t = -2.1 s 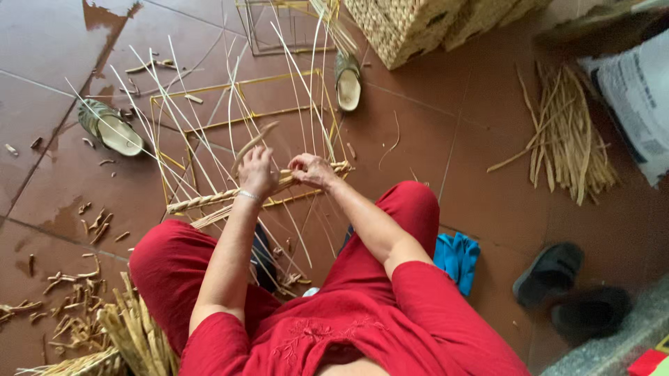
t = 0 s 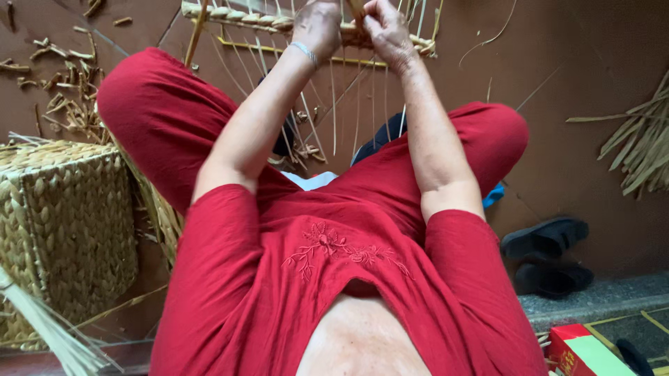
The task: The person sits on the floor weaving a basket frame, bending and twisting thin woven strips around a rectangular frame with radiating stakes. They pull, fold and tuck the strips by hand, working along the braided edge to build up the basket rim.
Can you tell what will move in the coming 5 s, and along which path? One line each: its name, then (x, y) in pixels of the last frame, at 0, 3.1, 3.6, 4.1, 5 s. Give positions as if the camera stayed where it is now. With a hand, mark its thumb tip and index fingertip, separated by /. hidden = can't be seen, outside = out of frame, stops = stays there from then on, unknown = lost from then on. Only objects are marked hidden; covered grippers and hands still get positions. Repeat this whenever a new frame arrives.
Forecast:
yellow wire basket frame with stakes and braided edge: (308, 23) (315, 36) (313, 28) outside outside
flat tan water hyacinth strip: (195, 33) (218, 26) (226, 37) (235, 50) (220, 67)
left hand: (345, 6)/(337, 5) (302, 49)/(286, 35) unknown
right hand: (358, 11)/(356, 9) (336, 11)/(344, 13) (337, 17)/(332, 13) (328, 26)/(329, 14) (317, 16)/outside

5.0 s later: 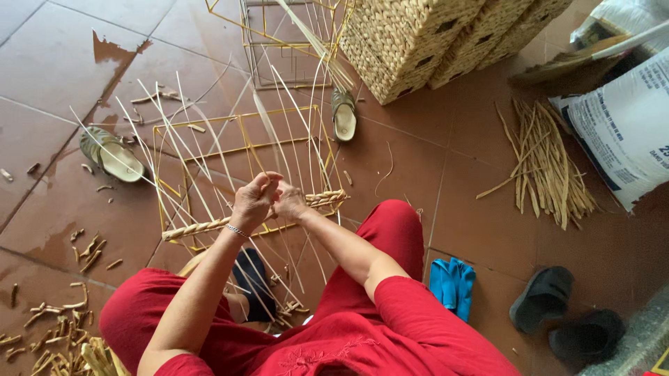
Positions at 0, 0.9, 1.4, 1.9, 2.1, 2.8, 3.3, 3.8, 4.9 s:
yellow wire basket frame with stakes and braided edge: (249, 172) (245, 173) (235, 180) stops
flat tan water hyacinth strip: (199, 259) (179, 256) (143, 283) stops
thin pale reed strand: hidden (275, 144) (271, 124) (313, 121) (333, 102) (358, 156) (367, 174) (368, 180) (362, 179)
left hand: (276, 185)/(278, 179) (254, 214)/(249, 214) (254, 175)/(251, 167) (299, 69)/(295, 73) (313, 112)/(318, 98) (349, 173)/(358, 153) (351, 192)/(359, 174) (351, 198)/(359, 177) (351, 189)/(357, 171)
right hand: (264, 203)/(267, 188) (264, 196)/(270, 196) (260, 143)/(254, 136) (282, 150)/(276, 152) (304, 146)/(294, 137) (362, 154)/(370, 151) (368, 178)/(370, 174) (373, 179)/(370, 178) (368, 175)/(367, 175)

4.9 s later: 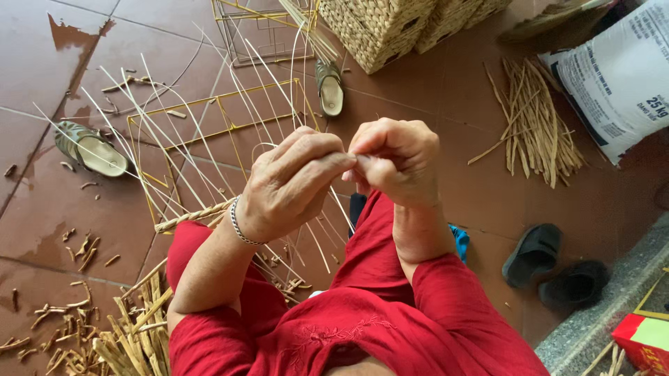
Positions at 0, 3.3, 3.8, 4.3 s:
thin pale reed strand: (353, 157) (270, 111) hidden hidden
right hand: (359, 154)/(358, 154) (277, 93)/(270, 99) (299, 89)/(291, 91) (280, 107)/(274, 106)

